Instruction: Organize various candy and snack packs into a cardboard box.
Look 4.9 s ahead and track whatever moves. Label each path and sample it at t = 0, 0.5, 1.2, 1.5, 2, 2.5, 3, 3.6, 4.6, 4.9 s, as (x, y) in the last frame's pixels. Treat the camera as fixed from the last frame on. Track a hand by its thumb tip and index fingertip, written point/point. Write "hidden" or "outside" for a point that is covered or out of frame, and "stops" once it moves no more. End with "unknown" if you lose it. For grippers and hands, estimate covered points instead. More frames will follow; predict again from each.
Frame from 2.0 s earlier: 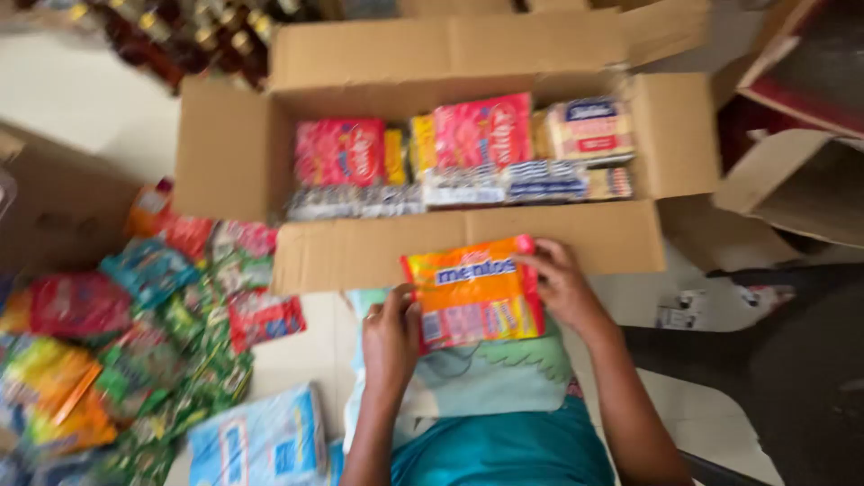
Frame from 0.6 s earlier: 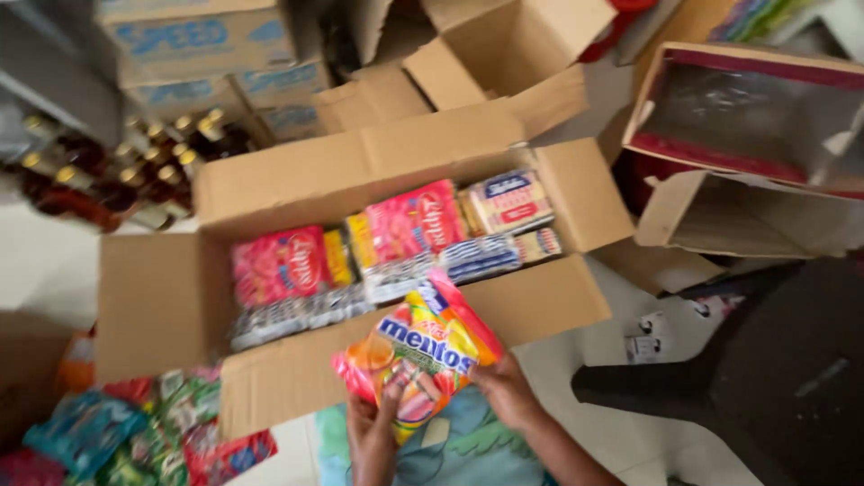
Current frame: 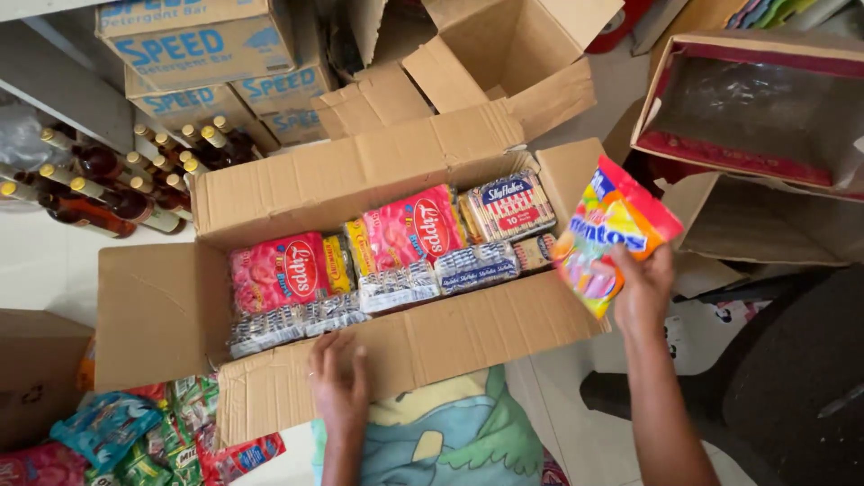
colorful Mini Mentos candy bag: (612, 236) (465, 238) (434, 223) (439, 227) (436, 228) (436, 231) (426, 229) stops
left hand: (358, 350)/(346, 339) (382, 346)/(374, 337) (378, 348)/(373, 340) (366, 324)/(364, 320) (410, 251)/(387, 233) (401, 243)/(394, 253) (394, 245)/(369, 232) (395, 251)/(371, 234) (288, 311)/(268, 288) (227, 339)/(187, 328)
right hand: (617, 246)/(637, 226) (476, 238)/(481, 218) (477, 222)/(482, 204) (467, 221)/(471, 206) (481, 228)/(488, 214) (473, 232)/(476, 227) (469, 231)/(475, 218) (444, 249)/(442, 224) (398, 309)/(392, 298) (320, 394)/(297, 353)

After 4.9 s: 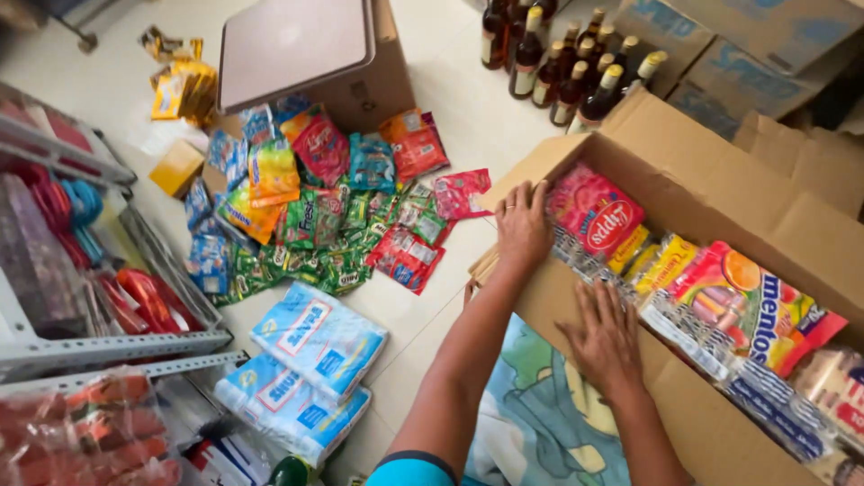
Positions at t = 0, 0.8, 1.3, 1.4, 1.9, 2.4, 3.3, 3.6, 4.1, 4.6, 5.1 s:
red Maxx cherry candy bag: (405, 258) (405, 258) (405, 258) (417, 253) (427, 253) (423, 269) (601, 352) (597, 352) (616, 370) (611, 412) (642, 417)
left hand: (546, 215)/(540, 180) (469, 253)/(471, 247) (422, 289)/(417, 291) (423, 279)/(417, 283) (427, 258)/(423, 254) (434, 315)/(417, 293) (536, 337)/(530, 330) (537, 342)/(531, 346) (555, 380)/(564, 371) (578, 425)/(592, 393) (572, 385)/(601, 375)
right hand: (561, 325)/(581, 283) (507, 233)/(513, 197) (510, 226)/(513, 195) (512, 227)/(514, 197) (512, 228)/(514, 199) (558, 258)/(591, 229) (676, 368)/(678, 349) (666, 360)/(664, 354) (687, 415)/(688, 387) outside/(787, 430) (675, 455)/(721, 393)

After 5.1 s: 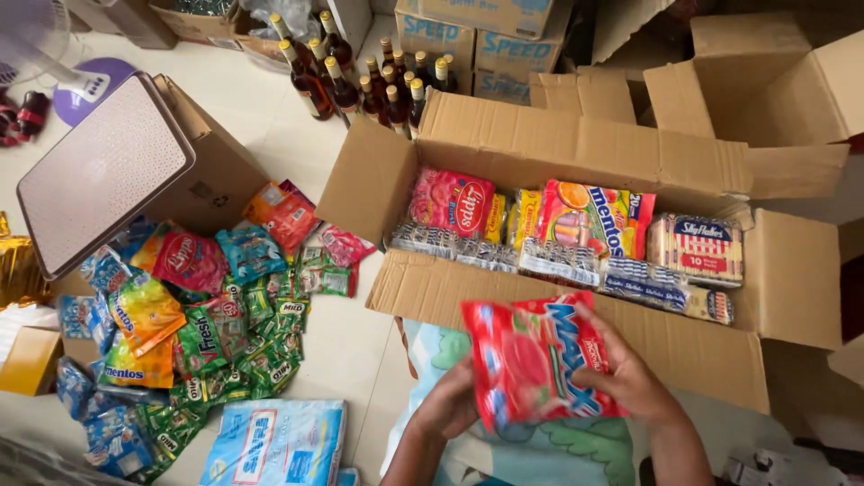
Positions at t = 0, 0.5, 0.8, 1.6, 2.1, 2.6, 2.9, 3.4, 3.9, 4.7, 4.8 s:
red Maxx cherry candy bag: (540, 359) (488, 229) (459, 205) stops
pink Lipps candy bag: (344, 246) (344, 246) (344, 246) (344, 246) (344, 246) (344, 246) (353, 247) (354, 319) (345, 374) (594, 347) (578, 344)
left hand: (473, 367)/(497, 345) (446, 233)/(443, 217) (407, 246)/(397, 230) (390, 274)/(387, 263) (352, 299)/(353, 296) (354, 283)/(353, 286) (354, 288)/(353, 293) (369, 350)/(370, 353) (337, 399)/(334, 397) (560, 411)/(570, 403) (519, 377)/(522, 372)
right hand: (571, 374)/(576, 307) (519, 244)/(525, 215) (479, 239)/(496, 213) (415, 264)/(413, 246) (399, 257)/(401, 231) (403, 261)/(403, 234) (402, 265)/(404, 240) (403, 268)/(407, 246) (440, 297)/(438, 254) (644, 311)/(619, 295) (644, 314)/(619, 297)

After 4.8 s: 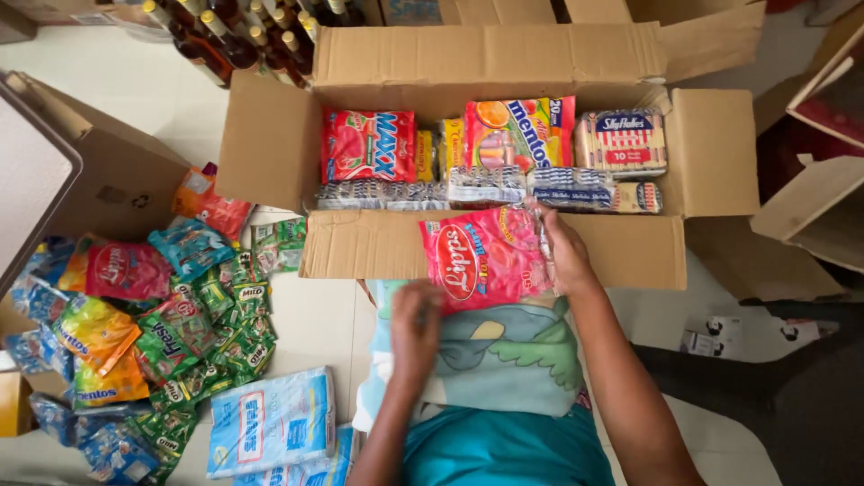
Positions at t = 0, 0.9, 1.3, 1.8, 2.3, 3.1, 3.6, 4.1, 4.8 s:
pink Lipps candy bag: (486, 257) (487, 301) (517, 352) (486, 292) (480, 267) (368, 130) (369, 142) (374, 147) (368, 155)
left hand: (437, 300)/(438, 295) (431, 325)/(426, 308) (474, 357)/(466, 345) (383, 311)/(396, 267) (441, 292)/(426, 255) (328, 156)/(314, 136) (390, 138)/(362, 98) (391, 147)/(357, 115) (382, 144)/(352, 114)
right hand: (552, 213)/(530, 203) (601, 271)/(557, 232) (527, 373)/(520, 338) (553, 310)/(555, 303) (537, 287)/(536, 254) (405, 163)/(416, 134) (388, 194)/(385, 182) (389, 199)/(390, 185) (384, 192)/(383, 187)

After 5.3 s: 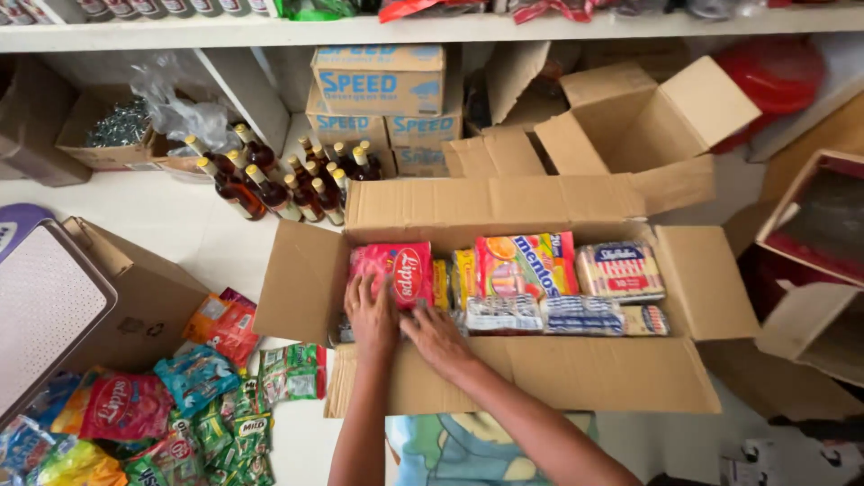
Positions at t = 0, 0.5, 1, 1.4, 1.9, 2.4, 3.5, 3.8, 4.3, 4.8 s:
left hand: (391, 299)/(388, 280) (413, 343)/(401, 327) (419, 348)/(414, 336) (418, 349)/(414, 338) (434, 354)/(416, 340) (425, 362)/(407, 347) (419, 355)/(408, 348) (416, 357)/(406, 348) (413, 359)/(404, 349) (414, 359)/(400, 345)
right hand: (419, 333)/(409, 321) (439, 349)/(442, 337) (445, 353)/(444, 333) (438, 362)/(446, 357) (441, 360)/(445, 334) (449, 371)/(447, 365) (448, 357)/(451, 352) stops

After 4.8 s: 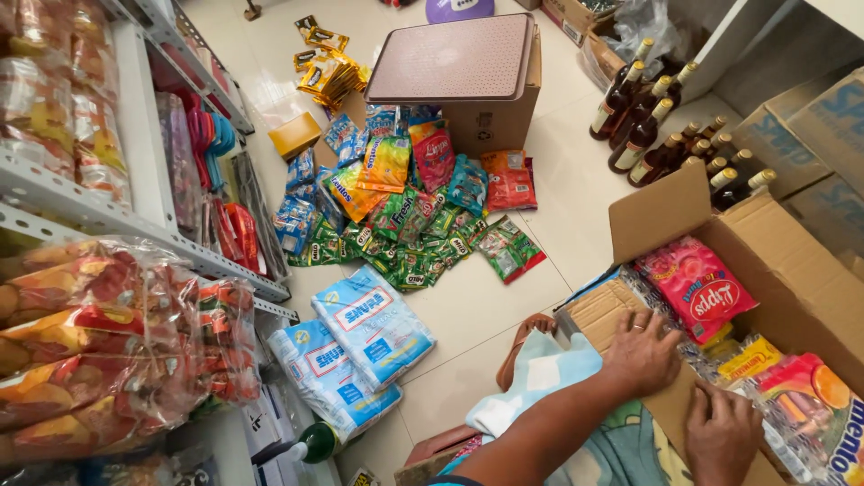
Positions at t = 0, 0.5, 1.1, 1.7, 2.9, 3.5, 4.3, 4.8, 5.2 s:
left hand: (678, 360)/(678, 339) (683, 366)/(681, 343) (690, 374)/(684, 356) (689, 369)/(685, 353) (689, 367)/(694, 338) (684, 372)/(677, 357) (609, 331)/(610, 306) (606, 330)/(608, 305) (600, 334)/(600, 306)
right hand: (699, 389)/(701, 388) (693, 385)/(704, 385) (692, 386)/(698, 385) (691, 387)/(698, 384) (691, 392)/(701, 385) (685, 391)/(695, 383) (593, 309)/(611, 273) (590, 280)/(605, 251) (592, 278)/(608, 243)

